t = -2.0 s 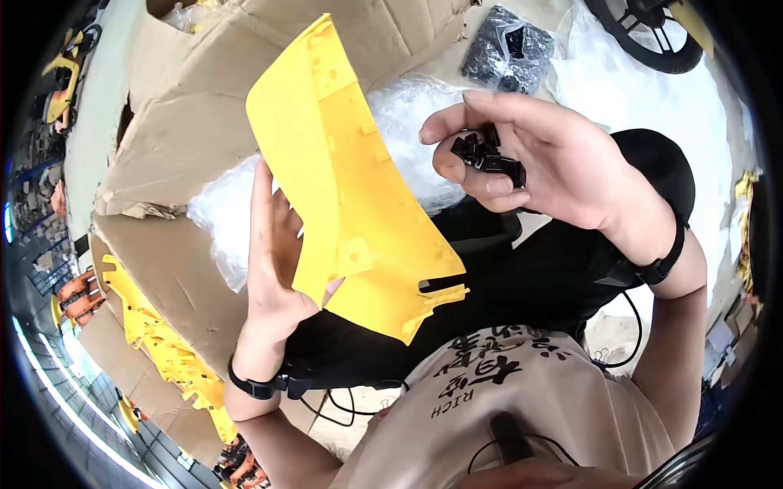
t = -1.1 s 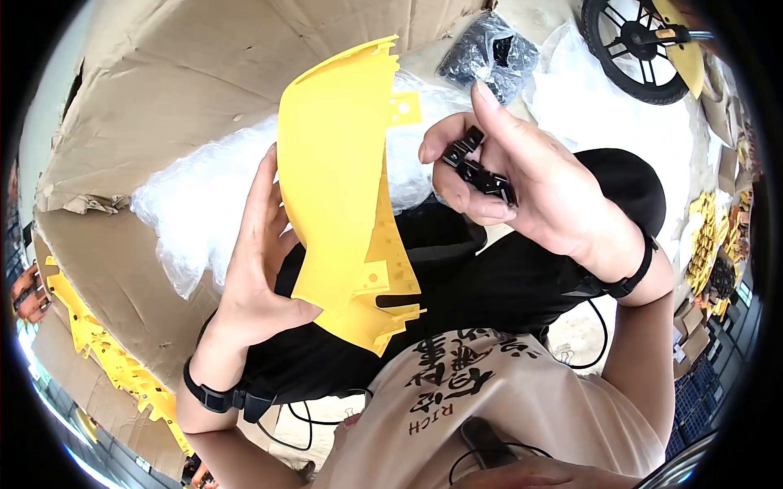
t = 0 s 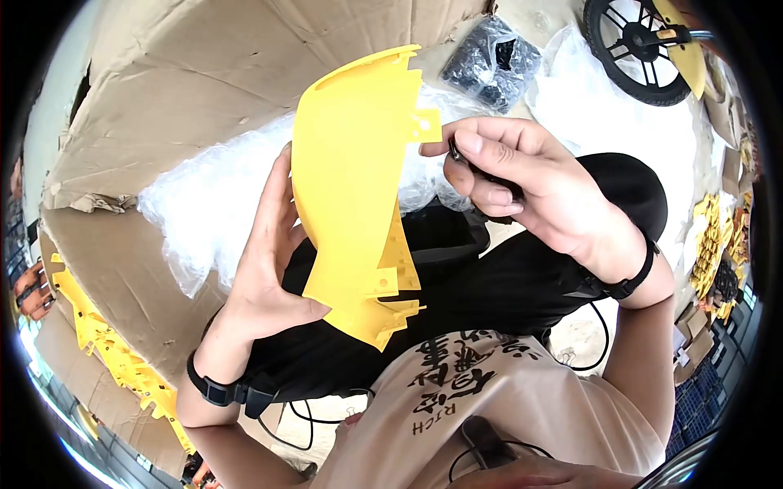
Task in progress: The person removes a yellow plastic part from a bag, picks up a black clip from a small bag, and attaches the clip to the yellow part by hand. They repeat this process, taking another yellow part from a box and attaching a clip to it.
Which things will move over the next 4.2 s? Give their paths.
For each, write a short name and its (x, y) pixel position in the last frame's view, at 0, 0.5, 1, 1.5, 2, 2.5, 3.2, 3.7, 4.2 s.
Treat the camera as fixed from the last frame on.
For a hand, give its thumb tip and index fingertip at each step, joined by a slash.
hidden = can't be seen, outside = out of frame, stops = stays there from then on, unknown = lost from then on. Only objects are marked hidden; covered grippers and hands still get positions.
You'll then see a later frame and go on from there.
yellow plastic fairing panel: (355, 198) (361, 199) (368, 201) (368, 201) (372, 203) (379, 210) (362, 211) stops
handful of black clips: (499, 181) (502, 195) (518, 178) (524, 182) (526, 189) (529, 162) (499, 178) (471, 182) hidden
black metal clip: (456, 147) (455, 151) (469, 139) (465, 140) (466, 143) (464, 151) (399, 101) (394, 91) (402, 92)
right hand: (467, 132)/(425, 151) (472, 148)/(454, 163) (490, 133)/(470, 136) (491, 137)/(466, 137) (496, 132)/(470, 140) (482, 145)/(485, 166) (498, 121)/(427, 134) (464, 183)/(421, 171) (456, 190)/(413, 184)

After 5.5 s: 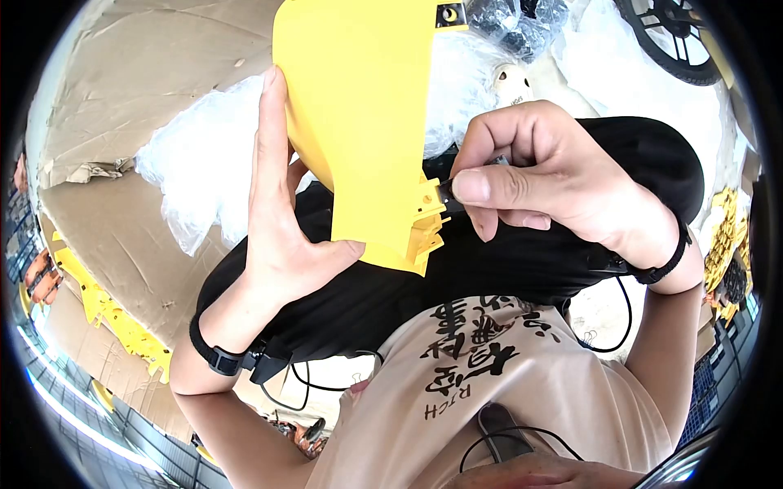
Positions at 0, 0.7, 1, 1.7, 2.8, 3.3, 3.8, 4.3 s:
yellow plastic fairing panel: (369, 122) (361, 127) (375, 132) (365, 142) hidden (372, 182) (374, 194) (379, 195)
handful of black clips: (502, 159) (481, 171) (469, 184) hidden (484, 186) (469, 189) (490, 175) (484, 170)
black metal clip: (450, 15) (450, 33) (468, 48) (433, 17) hidden (373, 31) (337, 57) (343, 56)
black metal clip: (448, 192) (423, 198) (418, 195) (404, 188) hidden (359, 111) (324, 97) (331, 97)
black metal clip: hidden hidden hidden hidden (445, 157) (452, 155) (457, 165) (438, 197)
left hand: (361, 207)/(273, 74) (357, 165)/(278, 69) (365, 170)/(295, 74) (347, 177)/(301, 73) unknown
right hand: (459, 178)/(465, 192) (435, 189)/(447, 201) (425, 208)/(439, 219) (432, 168)/(417, 210) (456, 149)/(410, 154) (454, 157)/(435, 157) (467, 177)/(451, 166) (447, 185)/(442, 183)

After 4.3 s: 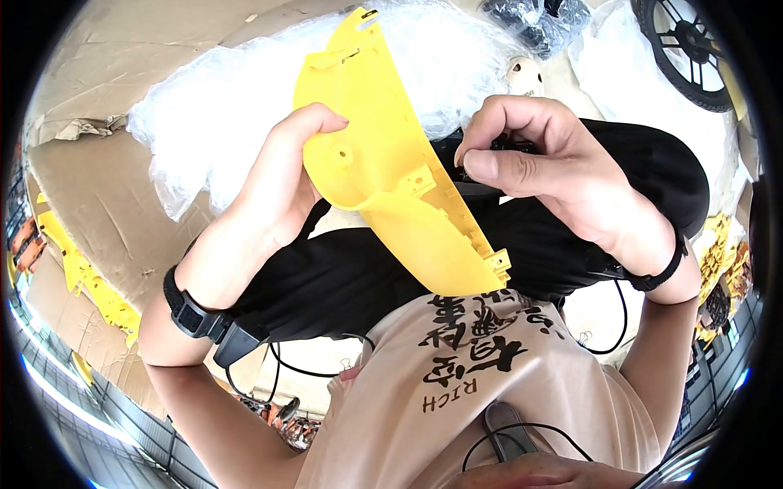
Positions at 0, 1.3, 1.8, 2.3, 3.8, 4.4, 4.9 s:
yellow plastic fairing panel: (389, 165) (388, 171) (387, 173) (398, 173) (390, 163) (386, 160) (370, 149)
handful of black clips: (516, 145) hidden hidden hidden (517, 152) (511, 149) (533, 139)
black metal clip: (350, 55) (349, 62) (351, 60) (357, 44) (350, 46) (325, 40) (286, 49)
black metal clip: (464, 169) (424, 185) (417, 198) (426, 188) (416, 230) (398, 180) (351, 131)
left hand: (338, 110)/(365, 112) (338, 110)/(370, 116) (341, 112)/(371, 116) (348, 110)/(377, 115) (336, 107)/(374, 103) (322, 104)/(357, 102) (298, 102)/(333, 101)
right hand: (476, 155)/(468, 154) (437, 181)/(446, 181) (431, 196)/(444, 190) (454, 178)/(439, 189) (504, 106)/(443, 93) (490, 99)/(439, 113) (508, 94)/(464, 77)

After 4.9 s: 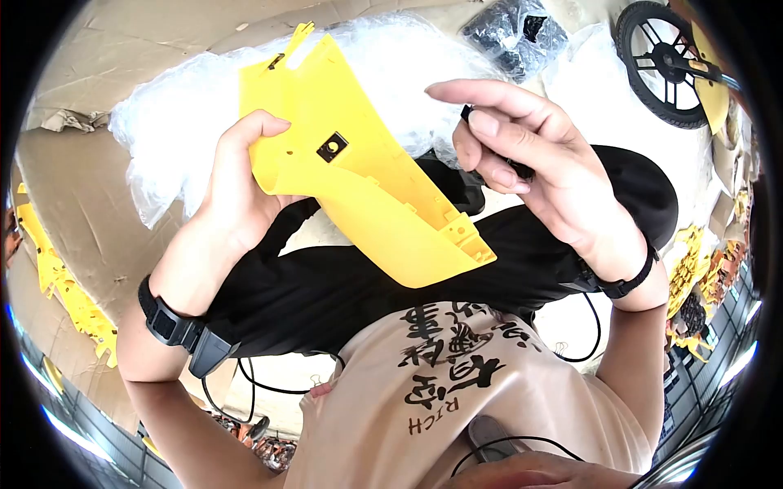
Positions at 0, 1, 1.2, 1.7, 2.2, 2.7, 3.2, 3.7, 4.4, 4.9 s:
yellow plastic fairing panel: (349, 165) (332, 150) (333, 152) (330, 151) (319, 144) (320, 146) (324, 142) (324, 147) (330, 152) (334, 149)
black metal clip: (276, 61) (243, 62) (243, 62) (241, 60) (226, 64) (229, 68) (235, 59) (231, 64) (257, 65) (263, 57)
black metal clip: (332, 147) (301, 129) (301, 129) (299, 132) (290, 133) (296, 139) (290, 141) (292, 150) (307, 191) (307, 196)
black metal clip: (467, 114) (453, 173) (452, 168) (448, 179) (443, 174) (433, 187) (436, 200) (439, 213) (418, 263) (413, 268)
left hand: (284, 115)/(315, 117) (256, 110)/(286, 110) (257, 110)/(285, 110) (258, 106)/(282, 107) (248, 109)/(268, 107) (252, 112)/(266, 110) (255, 106)/(273, 103) (255, 112)/(272, 107) (272, 120)/(297, 110) (276, 112)/(299, 102)
right hand: (486, 117)/(446, 100) (465, 165)/(451, 180) (474, 161)/(457, 176) (459, 168)/(453, 185) (457, 167)/(449, 182) (446, 182)/(447, 191) (450, 179)/(443, 206) (448, 199)/(426, 207) (457, 179)/(435, 190) (547, 431)/(575, 336)

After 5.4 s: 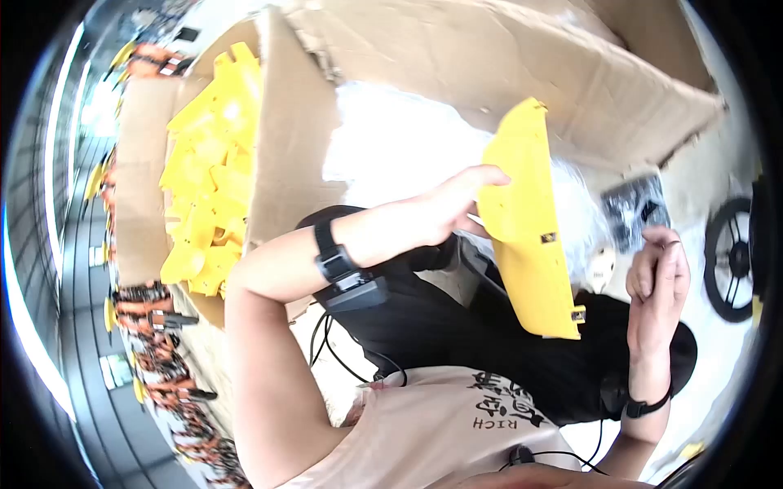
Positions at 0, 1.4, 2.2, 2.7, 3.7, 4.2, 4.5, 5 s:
yellow plastic fairing panel: (529, 220) (178, 184) hidden hidden hidden hidden hidden hidden
handful of black clips: hidden hidden hidden (657, 254) (617, 231) (610, 236) stops
left hand: (508, 177)/(518, 183) (164, 211)/(168, 205) (244, 95)/(238, 68) (629, 114)/(635, 96) (603, 228)/(620, 213) (608, 244)/(600, 229) (612, 232)/(599, 228) (615, 240)/(600, 233)
right hand: (671, 242)/(647, 229) (629, 221)/(618, 224) (610, 232)/(588, 232) (664, 232)/(641, 207) (621, 246)/(624, 228) (621, 247)/(621, 235) (623, 246)/(618, 240) (615, 249)/(613, 241)

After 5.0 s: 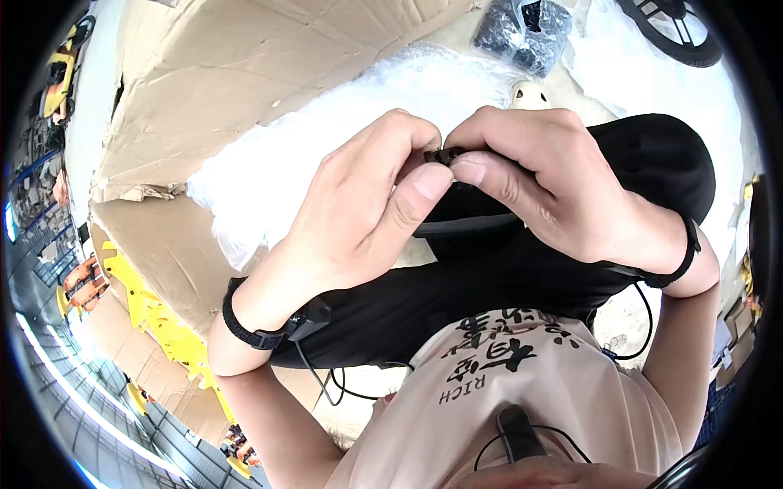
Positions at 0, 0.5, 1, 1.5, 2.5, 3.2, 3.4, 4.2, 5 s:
handful of black clips: (443, 155) (448, 160) (445, 175) (443, 163) (450, 106) hidden hidden hidden hidden
left hand: (444, 162)/(427, 158) (446, 163)/(423, 167) (447, 196)/(433, 165) (451, 175)/(428, 156) (432, 123)/(435, 99) unknown
right hand: (462, 167)/(457, 148) (469, 162)/(476, 169) (468, 173)/(474, 177) (467, 161)/(462, 168) (466, 102)/(440, 91) outside outside outside outside

